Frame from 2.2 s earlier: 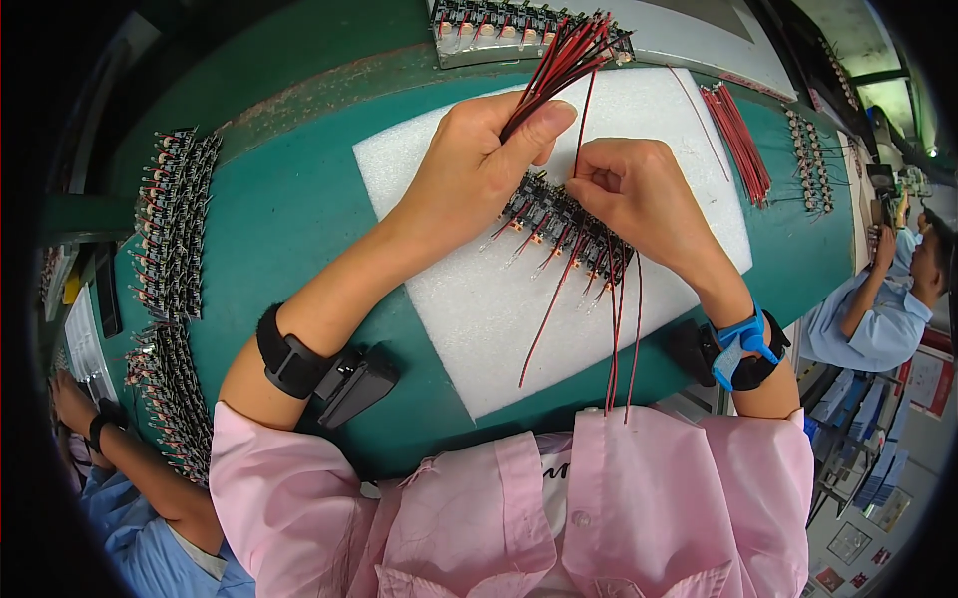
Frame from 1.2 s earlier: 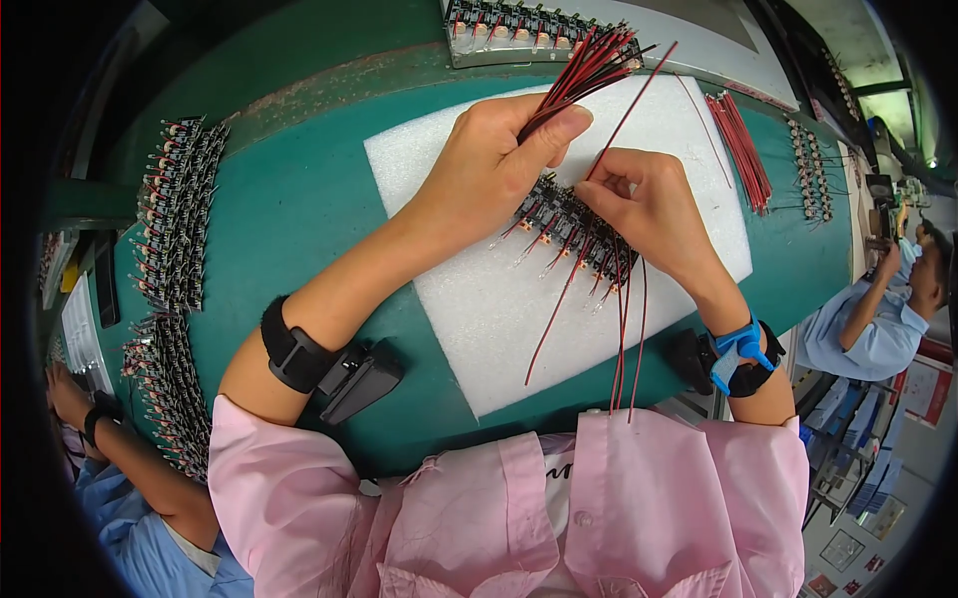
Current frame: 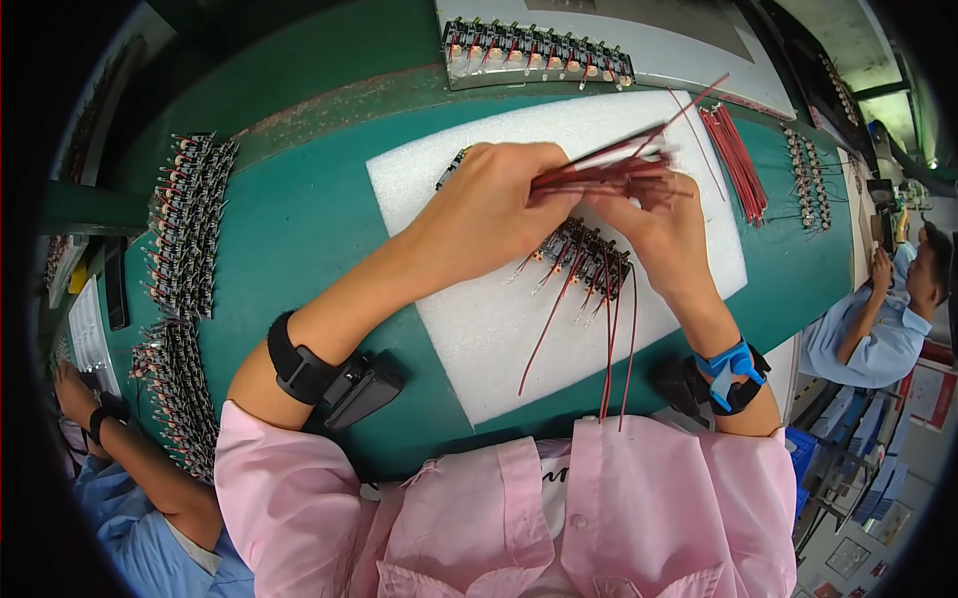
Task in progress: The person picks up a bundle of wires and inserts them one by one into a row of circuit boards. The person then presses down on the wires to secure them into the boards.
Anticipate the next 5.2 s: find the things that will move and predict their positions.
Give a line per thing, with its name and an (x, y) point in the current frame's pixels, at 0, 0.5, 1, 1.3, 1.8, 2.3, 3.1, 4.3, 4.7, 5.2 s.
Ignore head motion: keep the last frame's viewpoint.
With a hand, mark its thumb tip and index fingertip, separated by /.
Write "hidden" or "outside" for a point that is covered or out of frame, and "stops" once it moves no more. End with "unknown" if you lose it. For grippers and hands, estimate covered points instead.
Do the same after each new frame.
bundle of red and black wires: (581, 178) (532, 114) (535, 119) (531, 122) (528, 125) (525, 129) (490, 99) (661, 131) (640, 147) (565, 97)
red wire: (659, 132) (615, 129) (615, 131) (614, 130) (622, 156) (623, 160) (565, 323) (548, 311) stops
red wire: hidden hidden hidden hidden hidden hidden hidden (768, 92) (736, 108) (643, 106)
left hand: (573, 192)/(553, 191) (551, 144)/(536, 175) stops
right hand: (594, 198)/(588, 188) (568, 208)/(579, 217) (567, 212)/(578, 218) (563, 210)/(576, 217) (558, 218)/(564, 215) (558, 219)/(561, 214) (608, 242)/(582, 227) (679, 156)/(670, 160) (659, 162)/(649, 161) (597, 181)/(602, 185)

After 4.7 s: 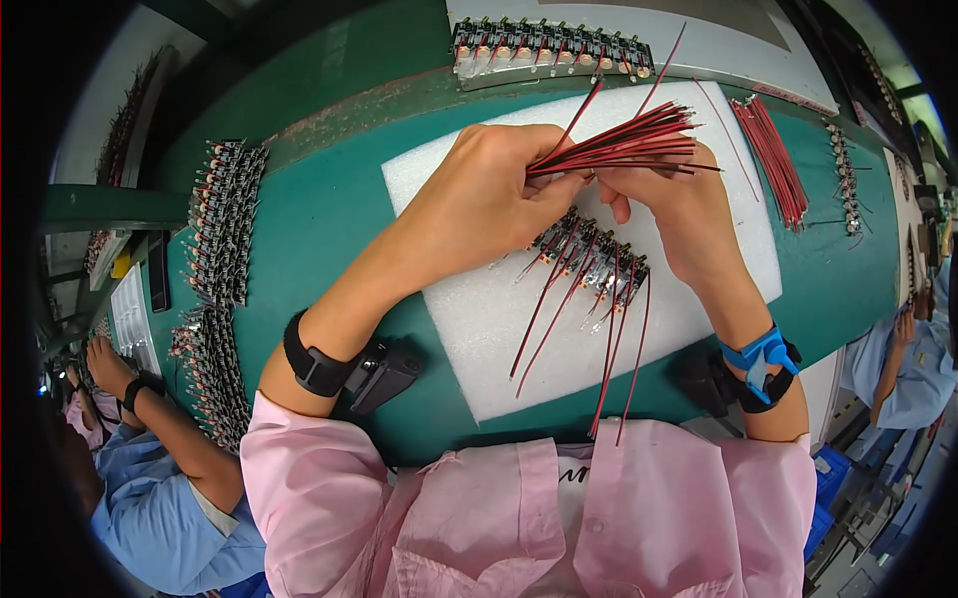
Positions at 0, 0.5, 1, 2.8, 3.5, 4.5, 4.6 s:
bundle of red and black wires: (587, 154) (514, 110) (506, 117) (476, 156) (404, 132) (516, 95) (501, 98)
red wire: (647, 99) (602, 110) (586, 117) (605, 142) (519, 310) (512, 316) (512, 316)
left hand: (574, 183)/(577, 176) (536, 163)/(519, 173) (520, 152)/(508, 160) (479, 185)/(472, 194) (421, 89)/(483, 119) (547, 144)/(534, 165) (538, 151)/(525, 173)
right hand: (602, 168)/(594, 168) (562, 189)/(569, 193) (542, 192)/(553, 194) (513, 220)/(520, 220) (543, 233)/(544, 225) (566, 127)/(572, 142) (557, 133)/(564, 148)

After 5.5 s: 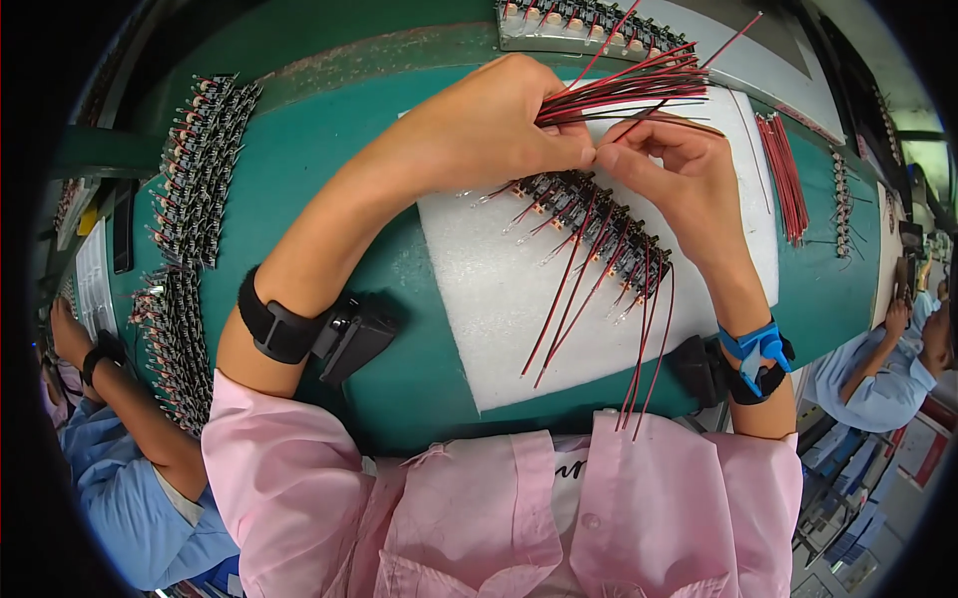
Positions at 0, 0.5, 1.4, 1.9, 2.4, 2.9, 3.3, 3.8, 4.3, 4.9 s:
bundle of red and black wires: (596, 94) (537, 69) (531, 75) (554, 64) (565, 55) (566, 54) (555, 58) (553, 62) (545, 69) (538, 76)
red wire: (681, 82) (614, 85) (614, 88) (590, 91) (596, 77) (621, 75) (632, 71) (628, 74) (603, 71) (599, 79)
left hand: (584, 149)/(557, 151) (547, 114)/(514, 126) (536, 120)/(508, 131) (556, 108)/(523, 123) (570, 107)/(543, 116) (573, 102)/(541, 113) (558, 104)/(526, 116) (554, 115)/(524, 124) (544, 116)/(518, 126) (535, 121)/(510, 133)
right hand: (605, 153)/(606, 156) (562, 165)/(570, 171) (555, 168)/(570, 177) (573, 157)/(590, 165) (586, 152)/(601, 160) (588, 152)/(602, 164) (578, 155)/(588, 164) (570, 158)/(583, 167) (559, 162)/(575, 171) (556, 169)/(567, 178)

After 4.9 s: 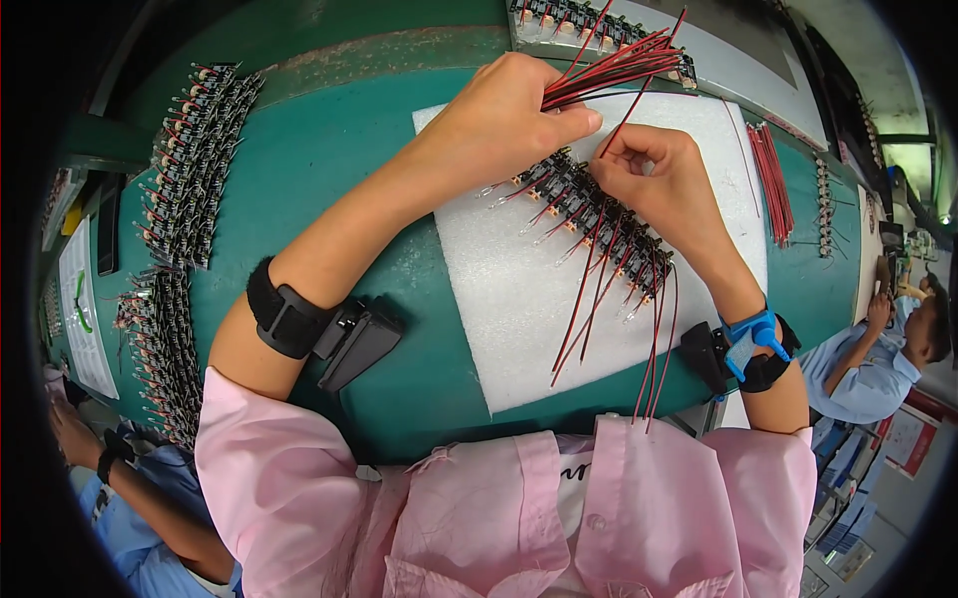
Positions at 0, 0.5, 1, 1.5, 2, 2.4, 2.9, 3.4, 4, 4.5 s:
bundle of red and black wires: (593, 78) (591, 80) (589, 82) (585, 84) (584, 85) (581, 88) (581, 85) (581, 84) (563, 70) (551, 65)
red wire: (644, 87) (642, 85) (636, 88) (625, 91) (656, 105) (651, 102) (651, 105) (653, 103) (640, 101) (637, 99)
right hand: (598, 169)/(609, 178) (593, 166)/(605, 178) (594, 171)/(610, 180) (588, 169)/(606, 177) (587, 173)/(594, 178) (581, 177)/(590, 179) (582, 178)/(592, 177) (588, 183)/(589, 178) (587, 185)/(591, 183) (580, 187)/(588, 185)

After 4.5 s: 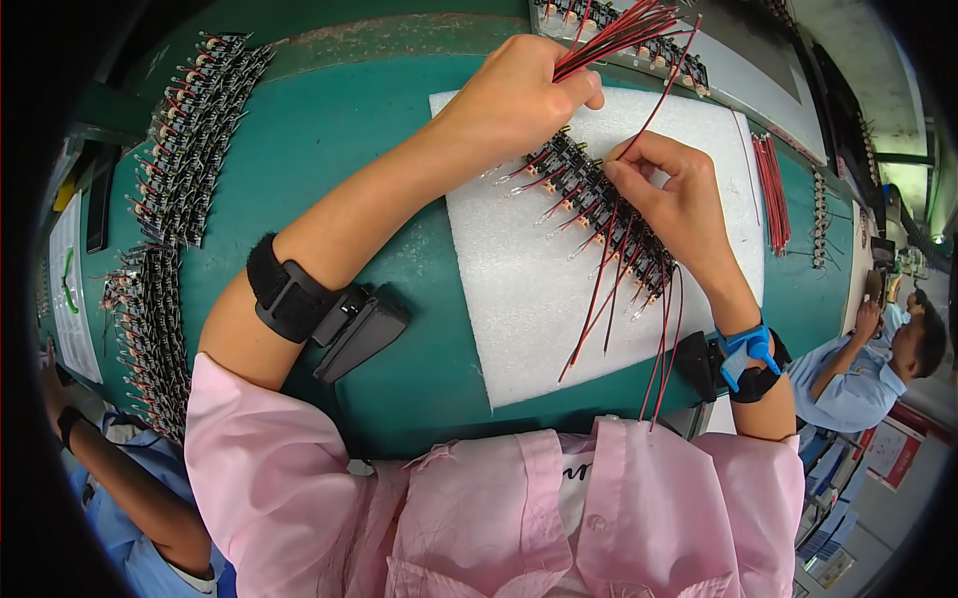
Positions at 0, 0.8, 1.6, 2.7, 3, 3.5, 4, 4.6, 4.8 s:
bundle of red and black wires: (596, 48) outside outside (677, 48) outside outside outside outside outside
red wire: (663, 94) (556, 284) (571, 270) stops
red wire: hidden hidden (757, 46) (704, 63) (678, 70) (666, 70) (652, 88) (577, 257) (572, 266)
left hand: (594, 91)/(583, 102) outside/(610, 14) (778, 13)/(770, 62) (685, 86)/(648, 89) outside/(602, 22) outside/(568, 34) outside/(563, 35) outside/(653, 5) outside/(713, 14)
right hand: (612, 173)/(619, 171) (672, 204)/(654, 177) (808, 101)/(802, 121) (684, 108)/(679, 104) (655, 123)/(662, 129) (634, 117)/(648, 128) (637, 124)/(642, 123) (687, 152)/(673, 140) (712, 122)/(705, 122)

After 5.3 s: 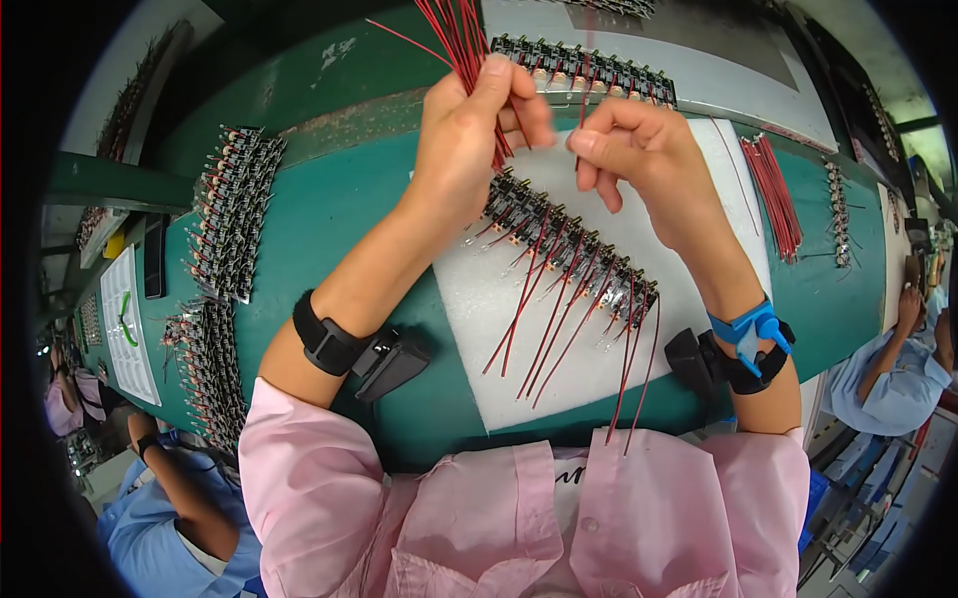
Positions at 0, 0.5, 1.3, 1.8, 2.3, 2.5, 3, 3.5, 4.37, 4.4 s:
bundle of red and black wires: (476, 67) (504, 92) (487, 128) (492, 138) (448, 130) (441, 131) (443, 132) (444, 134) (404, 132) (415, 129)
red wire: (587, 75) (564, 75) (520, 109) (525, 122) (496, 140) (489, 143) (483, 153) (486, 156) (457, 286) (459, 271)
left hand: (505, 54)/(545, 86) (534, 147)/(520, 164) (501, 181)/(487, 195) (490, 191)/(475, 199) (462, 189)/(448, 195) (457, 178)/(444, 186) (455, 182)/(445, 186) (456, 184)/(446, 188) (407, 81)/(470, 104) (420, 78)/(484, 101)
right hand: (573, 145)/(580, 163) (546, 128)/(550, 139) (513, 156)/(522, 167) (502, 182)/(511, 188) (489, 205)/(497, 211) (485, 206)/(496, 215) (481, 212)/(494, 220) (482, 211)/(494, 219) (503, 222)/(508, 214) (505, 213)/(511, 208)

